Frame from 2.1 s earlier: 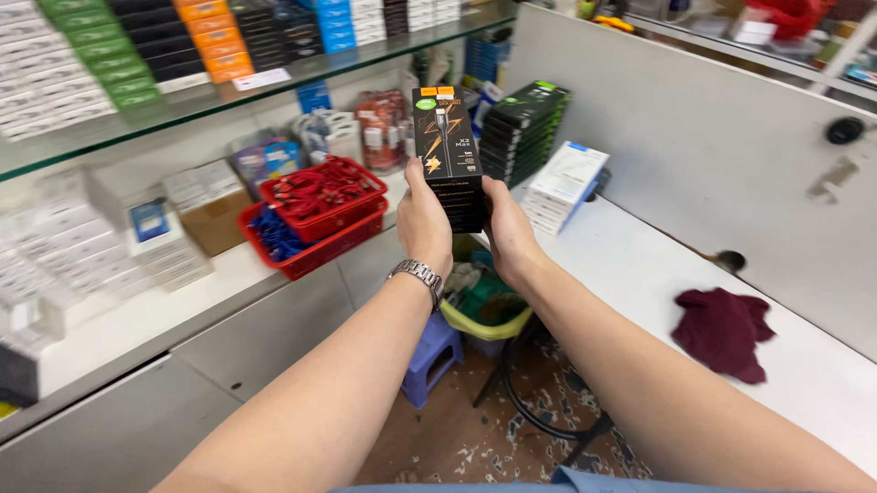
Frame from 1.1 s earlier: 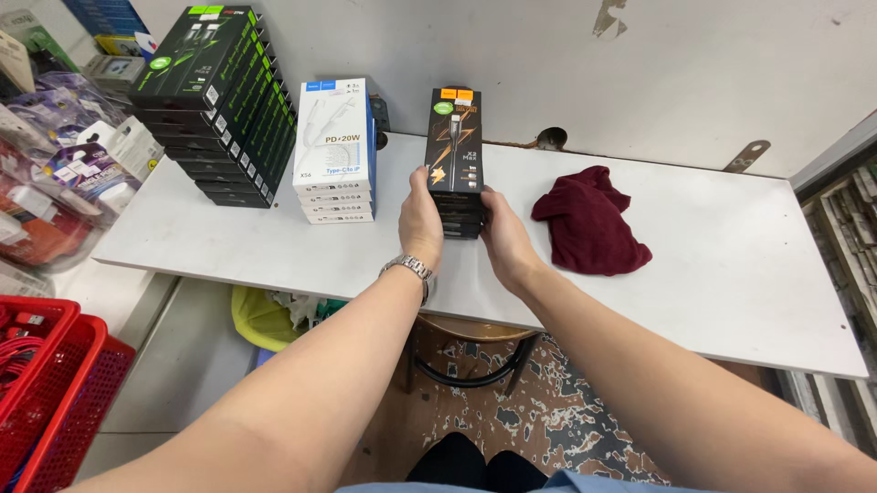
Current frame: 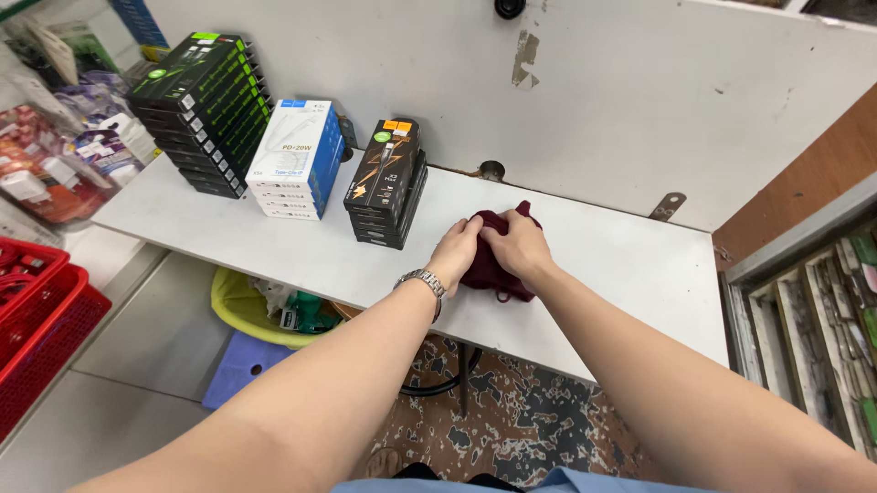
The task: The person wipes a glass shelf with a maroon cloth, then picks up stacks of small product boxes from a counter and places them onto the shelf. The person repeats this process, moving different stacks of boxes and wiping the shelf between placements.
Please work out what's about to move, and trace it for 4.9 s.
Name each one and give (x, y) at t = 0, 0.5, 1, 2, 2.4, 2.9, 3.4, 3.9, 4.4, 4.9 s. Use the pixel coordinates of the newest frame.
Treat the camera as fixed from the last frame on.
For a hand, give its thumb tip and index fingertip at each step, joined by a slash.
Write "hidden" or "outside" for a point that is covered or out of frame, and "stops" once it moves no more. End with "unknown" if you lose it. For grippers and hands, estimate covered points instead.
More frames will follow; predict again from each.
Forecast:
maroon cloth: (496, 257) (327, 266) outside outside outside outside outside outside outside outside
left hand: (478, 214)/(470, 218) (286, 198)/(295, 214) outside unknown
right hand: (485, 230)/(496, 223) (301, 198)/(289, 238) outside outside outside outside outside outside outside outside

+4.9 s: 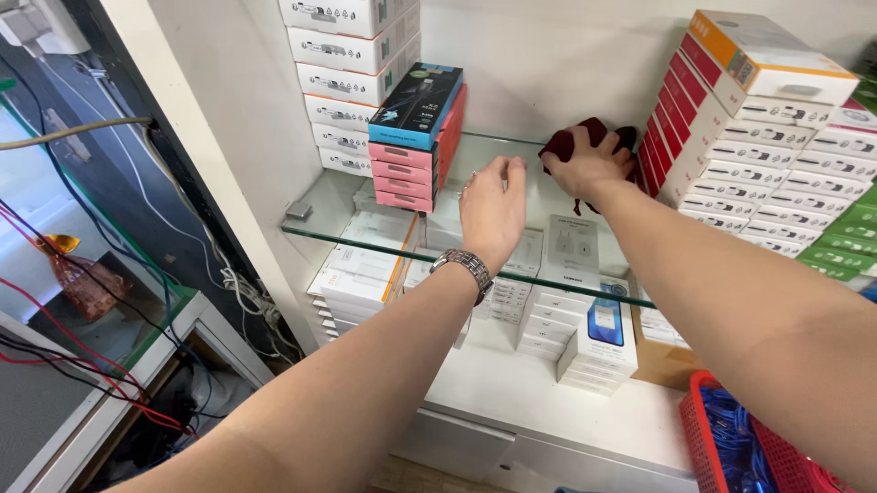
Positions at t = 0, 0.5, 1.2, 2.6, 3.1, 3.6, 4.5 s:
maroon cloth: (586, 148) (505, 140) (518, 197) (529, 202) (568, 133) (571, 176) (846, 392)
left hand: (515, 164)/(517, 173) (496, 163)/(492, 148) (488, 184)/(492, 179) (488, 180)/(486, 181) (520, 156)/(498, 139) (550, 171)/(535, 171) (875, 340)/outside
right hand: (541, 161)/(569, 127) (478, 176)/(478, 130) (496, 264)/(499, 203) (511, 219)/(521, 180) (533, 144)/(562, 113) (545, 211)/(559, 166) outside

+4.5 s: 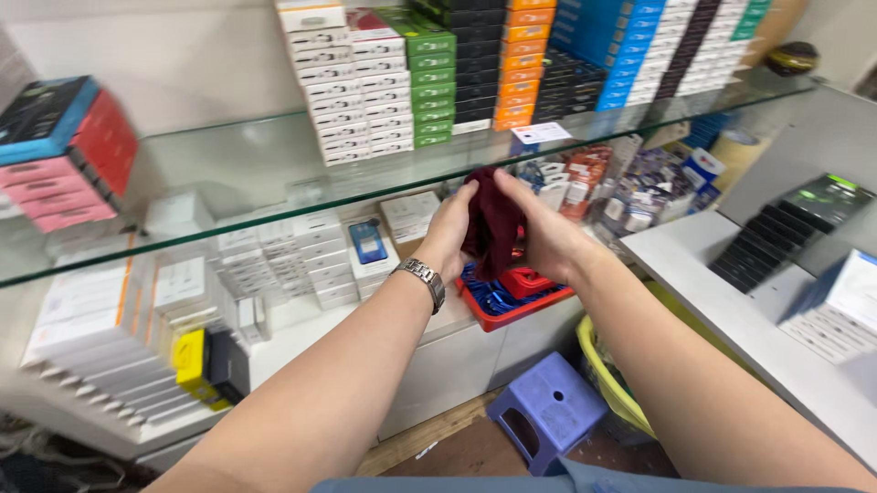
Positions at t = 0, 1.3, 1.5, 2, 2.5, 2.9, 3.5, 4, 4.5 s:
maroon cloth: (492, 222) outside outside outside stops
stack of black and green cable boxes: (818, 212) (818, 212) (818, 212) (818, 212) (818, 212) (795, 217) (811, 215) outside outside
left hand: (472, 180)/(495, 191) outside outside outside (811, 232)/(804, 235) (745, 197)/(725, 213) (778, 202)/(759, 216) outside/(852, 230) outside
right hand: (506, 183)/(493, 191) outside outside outside (849, 273)/(833, 278) (830, 234)/(799, 245) (804, 234)/(779, 244) outside outside

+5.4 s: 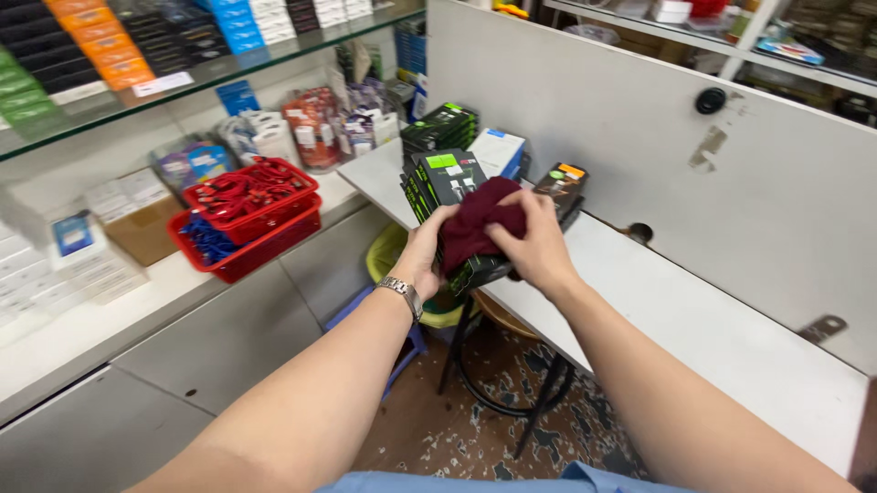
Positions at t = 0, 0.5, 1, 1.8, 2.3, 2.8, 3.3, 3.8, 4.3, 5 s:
maroon cloth: (481, 223) (353, 265) (409, 259) (467, 283) (470, 262) (564, 267) (715, 351) stops
stack of black and green cable boxes: (445, 199) (312, 203) (303, 267) (356, 275) (394, 287) (484, 281) (566, 285) (516, 286) (497, 276) (310, 289)
left hand: (453, 208)/(461, 213) (317, 198)/(313, 229) (323, 247)/(289, 283) (362, 264)/(336, 283) (412, 288)/(343, 275) (458, 265)/(468, 264) (546, 256)/(555, 263) (488, 262)/(485, 269) (434, 277)/(427, 294) (266, 256)/(248, 300)
right hand: (487, 227)/(502, 205) (347, 239)/(374, 233) (368, 295)/(346, 260) (432, 278)/(426, 244) (416, 206)/(416, 196) (516, 214)/(520, 214) (593, 245)/(587, 263) (602, 212)/(582, 217) (539, 250)/(521, 251) (305, 274)/(298, 291)

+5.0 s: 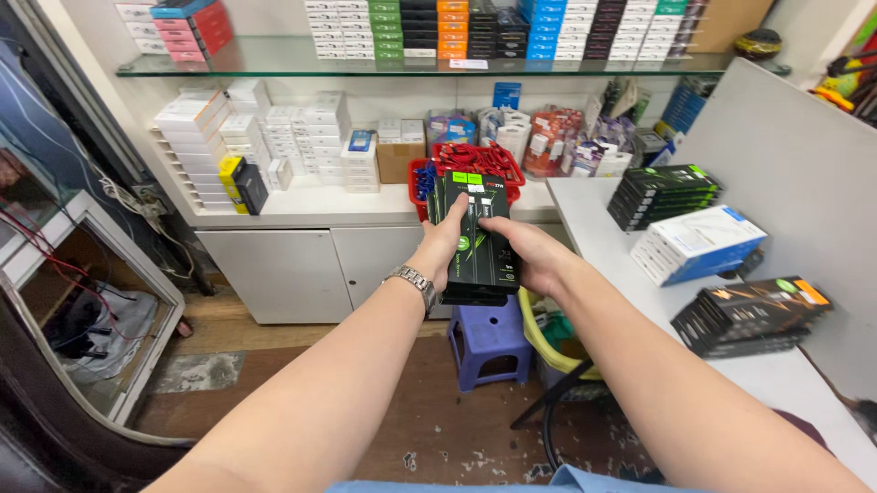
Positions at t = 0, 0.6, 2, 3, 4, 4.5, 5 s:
stack of black and green cable boxes: (476, 236) (329, 138) (239, 18) (230, 16) stops
left hand: (465, 193)/(431, 222) (300, 100)/(338, 121) (225, 22)/(233, 52) (226, 27)/(212, 41) (285, 43)/(292, 45) (337, 76)/(347, 75) (421, 127)/(434, 129)
right hand: (481, 219)/(468, 230) (334, 127)/(328, 141) (243, 16)/(239, 25) (261, 24)/(277, 40) (307, 36)/(296, 49) (360, 65)/(353, 70) (446, 124)/(441, 125)

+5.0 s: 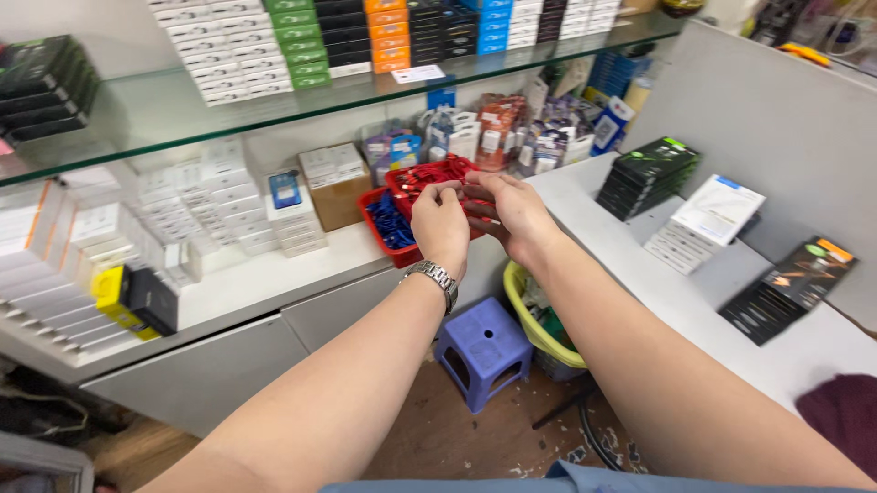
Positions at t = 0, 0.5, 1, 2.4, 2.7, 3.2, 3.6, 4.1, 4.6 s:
stack of black and green cable boxes: (648, 175) (648, 175) (648, 175) (648, 175) (648, 175) (649, 177) (634, 184) (637, 183) (636, 149)
left hand: (447, 189)/(459, 185) (670, 220)/(678, 218) (759, 256)/(739, 251) (688, 186)/(680, 188) (671, 188)/(668, 192) (623, 154)/(602, 147) (613, 155)/(600, 176) (624, 160)/(614, 185) (615, 128)/(612, 151)
right hand: (482, 177)/(468, 177) (717, 217)/(693, 213) (817, 264)/(792, 265) (733, 216)/(725, 233) (720, 196)/(727, 209) (675, 179)/(660, 197) (654, 181)/(644, 197) (651, 180)/(629, 189) (656, 146)/(630, 156)

